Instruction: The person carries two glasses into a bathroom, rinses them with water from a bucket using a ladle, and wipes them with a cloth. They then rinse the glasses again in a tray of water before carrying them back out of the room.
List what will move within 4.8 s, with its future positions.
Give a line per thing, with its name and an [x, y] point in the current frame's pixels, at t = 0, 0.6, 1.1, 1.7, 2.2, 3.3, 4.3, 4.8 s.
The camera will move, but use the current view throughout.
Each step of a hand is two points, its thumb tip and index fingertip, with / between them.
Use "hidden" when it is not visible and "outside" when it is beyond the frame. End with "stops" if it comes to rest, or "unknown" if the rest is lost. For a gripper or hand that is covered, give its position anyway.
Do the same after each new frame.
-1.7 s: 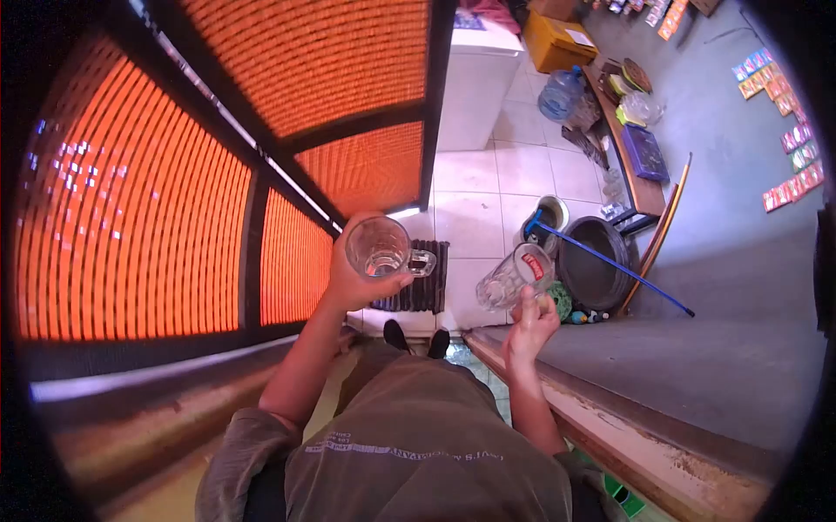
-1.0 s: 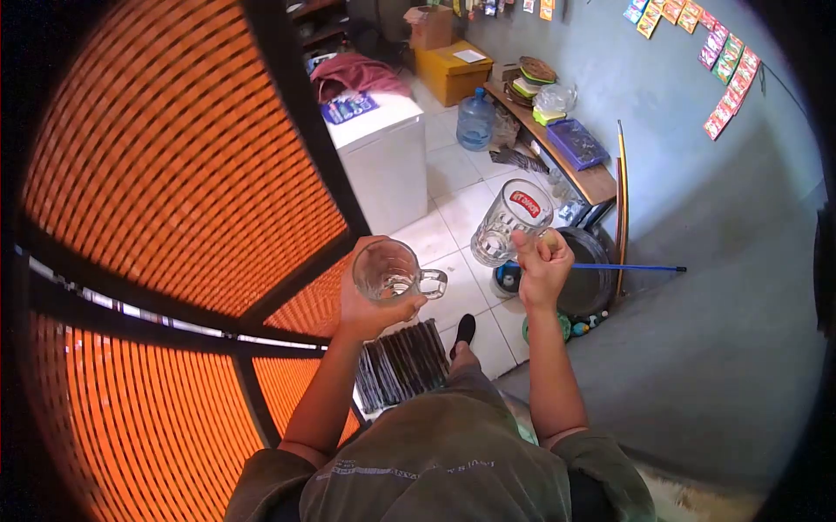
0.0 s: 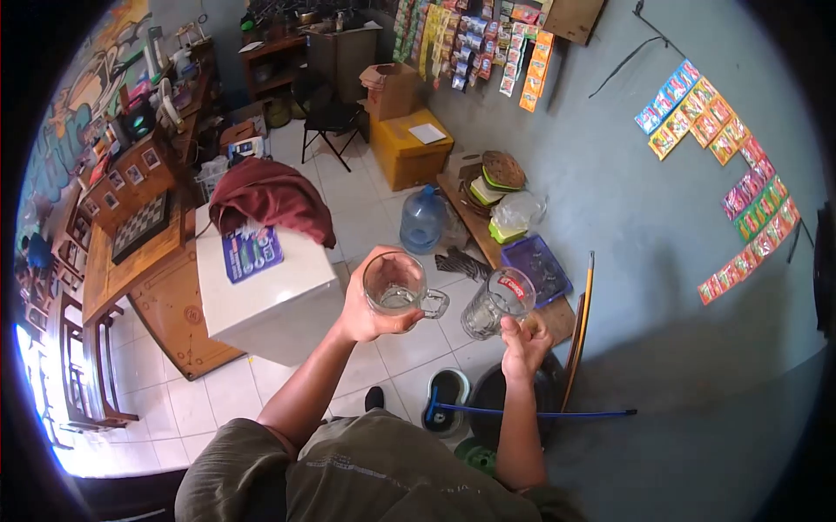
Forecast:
plain clear glass mug: [396, 284] [426, 163] [376, 117] [366, 78] [360, 55] [385, 56] [373, 46] [331, 48]
glass mug with red label: [498, 303] [503, 188] [429, 117] [401, 80] [372, 53] [393, 52] [375, 41] [332, 42]
red and white striped cloth: [371, 76] [371, 76] [371, 76] [371, 76] [371, 76] [371, 76] [364, 56] [310, 46]
left hand: [418, 316]/[410, 262] [440, 181]/[434, 153] [391, 126]/[378, 111] [376, 83]/[369, 74] [369, 57]/[360, 51] [376, 50]/[376, 54] [362, 52]/[360, 56] [308, 39]/[310, 42]
right hand: [501, 318]/[526, 341] [502, 194]/[527, 211] [433, 120]/[457, 125] [407, 78]/[418, 85] [379, 51]/[380, 59] [403, 50]/[396, 55] [382, 38]/[378, 43] [341, 38]/[337, 40]

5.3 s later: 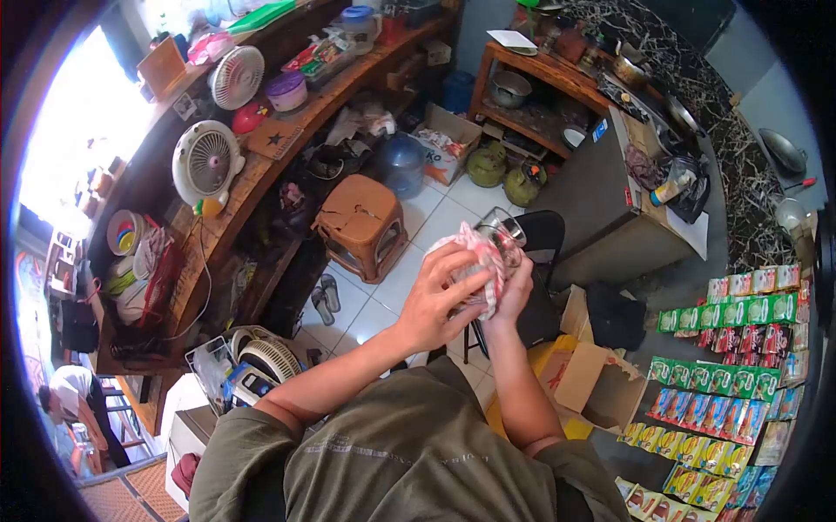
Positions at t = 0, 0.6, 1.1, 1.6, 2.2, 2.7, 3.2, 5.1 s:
plain clear glass mug: [561, 278] [533, 178] [497, 166] [441, 112] [443, 111] [490, 95] [534, 82] [474, 12]
glass mug with red label: [500, 231] [542, 157] [498, 134] [448, 81] [426, 90] hidden hidden [458, 6]
red and white striped cloth: [475, 268] [514, 183] [466, 148] [440, 65] [433, 67] [485, 55] [522, 55] [458, 3]
left hand: [481, 309]/[490, 266] [498, 204]/[511, 161] [472, 147]/[463, 124] [425, 73]/[430, 69] [419, 63]/[434, 73] [488, 60]/[495, 57] [514, 67]/[526, 64] outside/[460, 4]
right hand: [522, 252]/[500, 248] [560, 179]/[543, 173] [523, 147]/[517, 164] [468, 92]/[460, 102] [461, 83]/[458, 97] [505, 77]/[500, 86] [540, 65]/[537, 73] [479, 1]/[479, 8]

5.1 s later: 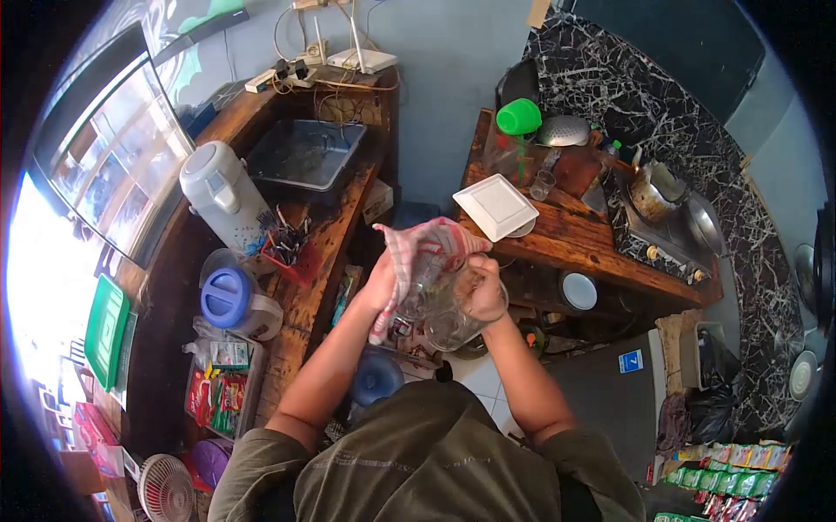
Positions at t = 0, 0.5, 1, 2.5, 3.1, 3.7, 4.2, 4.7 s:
plain clear glass mug: [464, 309] [480, 259] [490, 223] [345, 123] [298, 157] [293, 169] stops
glass mug with red label: [421, 287] [446, 233] [463, 194] [412, 131] [337, 124] [311, 160] stops
red and white striped cloth: [415, 256] [464, 221] [441, 245] [341, 154] [291, 179] hidden hidden hidden
left hand: [403, 247]/[417, 242] [489, 252]/[468, 198] [427, 220]/[435, 233] [355, 135]/[340, 112] [302, 169]/[299, 144] [289, 185]/[284, 164] [292, 182]/[288, 156] [294, 181]/[291, 153]
right hand: [469, 254]/[471, 282] [485, 211]/[470, 216] [492, 190]/[491, 205] [429, 125]/[430, 148] [347, 118]/[351, 136] [317, 152]/[327, 167] stops

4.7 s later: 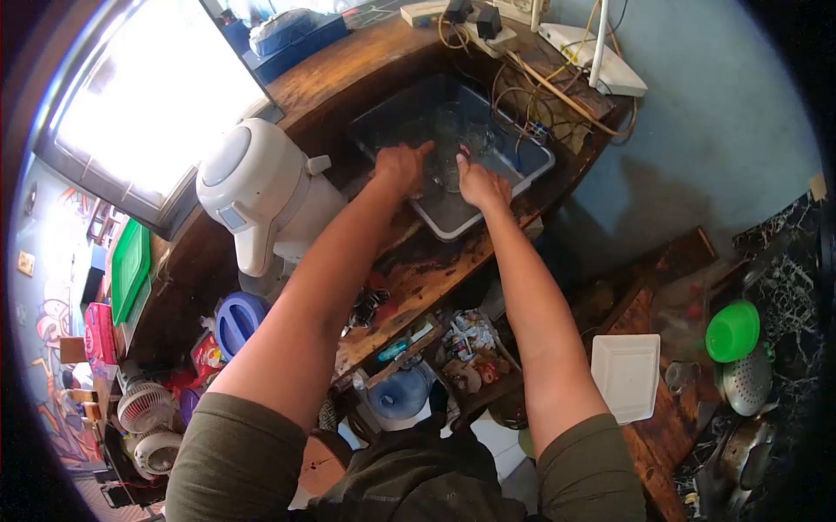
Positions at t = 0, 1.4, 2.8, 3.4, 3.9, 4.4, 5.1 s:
left hand: [414, 188]/[431, 141] outside outside outside outside outside outside
right hand: [462, 156]/[472, 179] outside outside outside outside outside outside

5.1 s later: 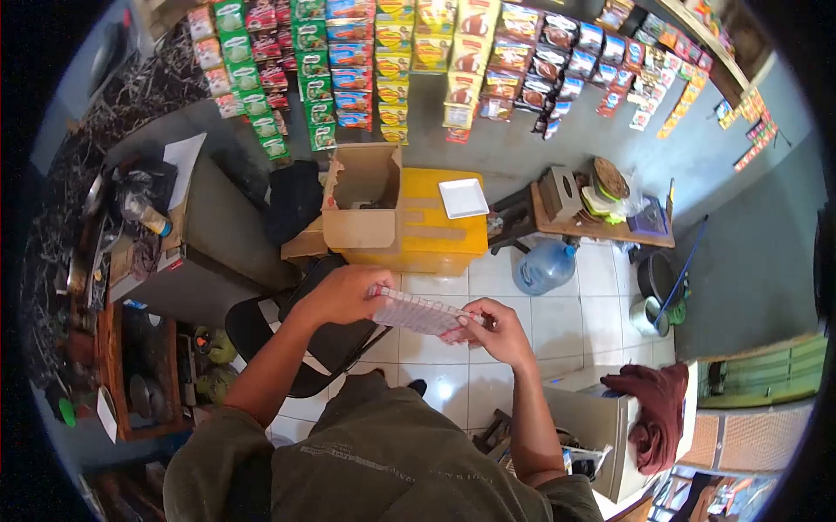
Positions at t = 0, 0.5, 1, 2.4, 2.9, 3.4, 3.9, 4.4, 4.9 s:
red and white striped cloth: [421, 315] [369, 232] [375, 203] stops
left hand: [385, 303]/[386, 288] [329, 206]/[330, 203] [358, 203]/[355, 201] [605, 253]/[593, 245] [652, 259]/[644, 251] [687, 258]/[680, 253] [687, 222]/[682, 218] [672, 215]/[667, 214] [647, 214]/[639, 213]
right hand: [463, 319]/[464, 318] [398, 209]/[400, 207] [443, 232]/[445, 233] [620, 260]/[617, 269] [671, 280]/[668, 286] [697, 276]/[694, 280] [697, 233]/[694, 235] [687, 224]/[682, 227] [659, 214]/[655, 217]

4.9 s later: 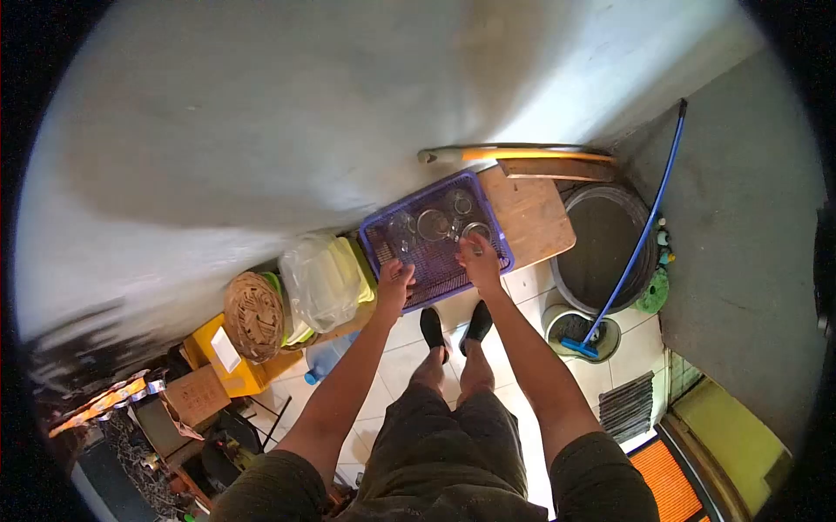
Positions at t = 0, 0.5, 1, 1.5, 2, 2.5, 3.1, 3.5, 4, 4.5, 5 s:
clear glass mug: [401, 230] [401, 230] [400, 227] [384, 228] [383, 333] [308, 445] outside outside [688, 514] [701, 516] [715, 519]
tall clear glass mug: [460, 204] [460, 204] [454, 199] [455, 196] [484, 312] [458, 437] outside outside outside outside outside
left hand: [413, 268]/[403, 262] [408, 247]/[410, 246] [405, 243]/[408, 247] [381, 246]/[392, 251] [382, 345]/[348, 355] [308, 447]/[276, 444] outside outside [668, 521]/[672, 513] [690, 520]/[703, 508] [705, 521]/[720, 510]
right hand: [459, 240]/[463, 236] [450, 225]/[452, 231] [456, 213]/[460, 214] [468, 211]/[466, 216] [478, 333]/[520, 342] [444, 463]/[490, 493] outside outside outside outside outside

